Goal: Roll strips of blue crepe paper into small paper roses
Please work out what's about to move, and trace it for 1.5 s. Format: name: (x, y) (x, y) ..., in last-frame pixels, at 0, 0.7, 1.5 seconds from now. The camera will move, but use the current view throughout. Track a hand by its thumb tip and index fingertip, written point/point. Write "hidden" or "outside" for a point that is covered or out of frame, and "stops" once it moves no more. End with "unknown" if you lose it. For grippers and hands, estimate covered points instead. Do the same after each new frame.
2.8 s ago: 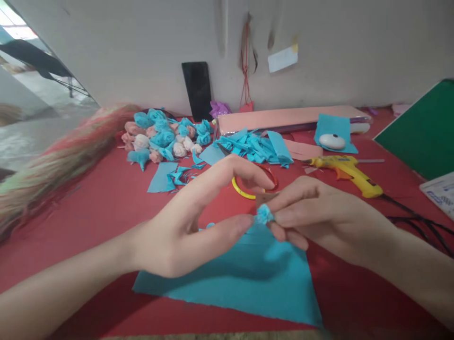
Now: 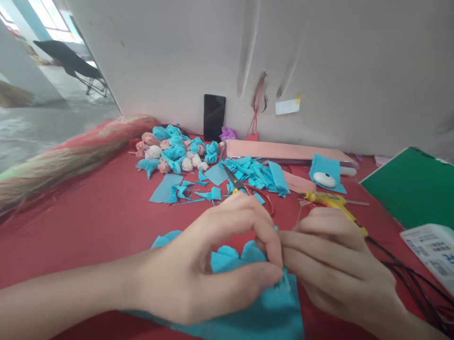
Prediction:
small blue crepe paper rose: (282, 280) (272, 276) (277, 237)
left hand: (284, 279)/(281, 280) (272, 249)/(268, 278) (280, 250)/(275, 249)
right hand: (288, 243)/(272, 258) (281, 251)/(269, 276) (263, 243)/(259, 269)

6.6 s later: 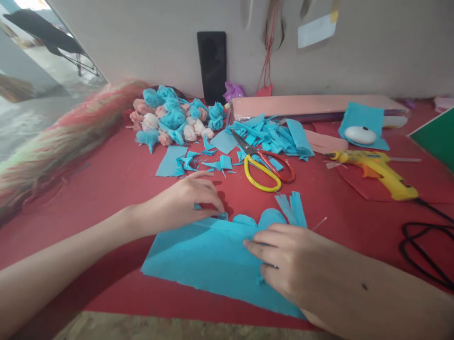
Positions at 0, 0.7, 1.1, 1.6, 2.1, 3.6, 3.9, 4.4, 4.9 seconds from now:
small blue crepe paper rose: hidden (247, 260) hidden hidden hidden (286, 197) (292, 192) (339, 151) (336, 160)
blue crepe paper petal: (214, 212) (221, 197) (296, 190) hidden hidden (280, 195) (285, 189) (327, 147) (323, 155)
left hand: (221, 208)/(222, 218) (223, 194)/(222, 199) unknown

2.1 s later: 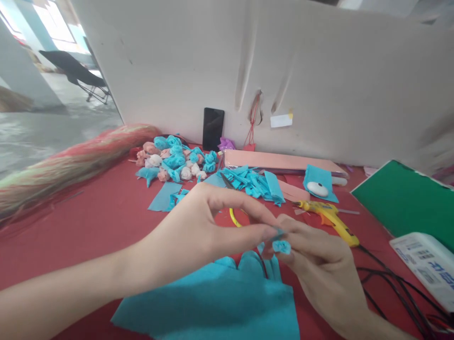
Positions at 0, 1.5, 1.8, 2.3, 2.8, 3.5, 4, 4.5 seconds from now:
small blue crepe paper rose: (282, 247) (254, 240) (257, 236) (279, 215) (277, 220) (271, 225) (271, 225) (277, 222)
blue crepe paper petal: (275, 234) (250, 239) (253, 235) (274, 211) (272, 216) (265, 221) (265, 221) (272, 218)
left hand: (277, 230)/(282, 237) (249, 244)/(266, 234) (247, 238)/(266, 215) (259, 228)/(269, 196) (275, 224)/(274, 233) (266, 225)/(264, 237) (260, 228)/(259, 233) (268, 220)/(268, 226)
right hand: (272, 244)/(256, 256) (250, 244)/(250, 253) (257, 243)/(256, 247) (275, 219)/(276, 231) (271, 226)/(272, 235) (265, 230)/(267, 244) (265, 228)/(269, 247) (274, 227)/(280, 250)

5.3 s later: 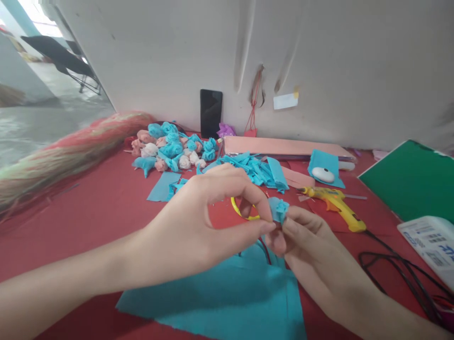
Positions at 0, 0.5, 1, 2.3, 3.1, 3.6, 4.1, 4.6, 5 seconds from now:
small blue crepe paper rose: (280, 211) (279, 215) (290, 229) (290, 231) (282, 224) (280, 222) (280, 217) (289, 225) (285, 232)
left hand: (270, 220)/(270, 229) (270, 214)/(269, 224) (292, 242)/(295, 242) (285, 236)/(297, 253) (279, 232)/(283, 242) (278, 235)/(278, 244) (271, 231)/(284, 237) (276, 237)/(299, 244) (279, 244)/(297, 248)
right hand: (278, 216)/(280, 243) (275, 219)/(274, 232) (283, 234)/(280, 232) (271, 244)/(277, 236) (287, 232)/(280, 241) (292, 229)/(285, 239) (274, 231)/(271, 240) (275, 236)/(284, 240) (270, 242)/(273, 251)

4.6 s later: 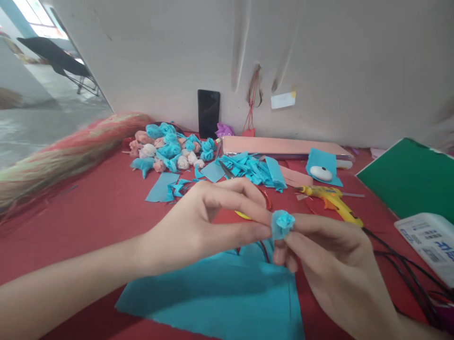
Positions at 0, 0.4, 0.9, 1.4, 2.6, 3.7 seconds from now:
small blue crepe paper rose: (283, 223) (279, 230) (278, 232) (273, 231) (279, 238) (284, 229)
left hand: (271, 235)/(292, 242) (274, 242)/(290, 245) (278, 242)/(289, 241) (274, 245)/(281, 246) (279, 241)/(277, 249) (283, 242)/(277, 236)
right hand: (270, 235)/(278, 238) (266, 240)/(266, 249) (262, 241)/(264, 264) (260, 240)/(258, 260) (290, 241)/(282, 272) (269, 242)/(265, 266)

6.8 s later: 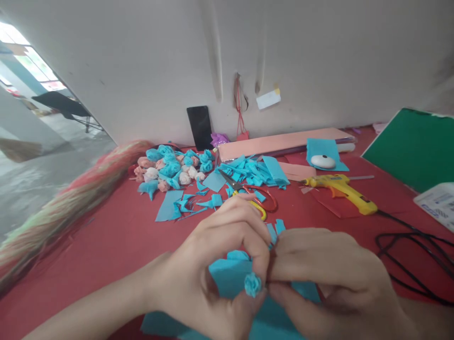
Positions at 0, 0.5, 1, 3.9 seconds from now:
left hand: (260, 285)/(258, 296) (267, 289)/(252, 293) (258, 280)/(258, 280) unknown
right hand: (265, 268)/(260, 296) (248, 297)/(246, 319) (250, 281)/(252, 296) (294, 262)/(279, 287)

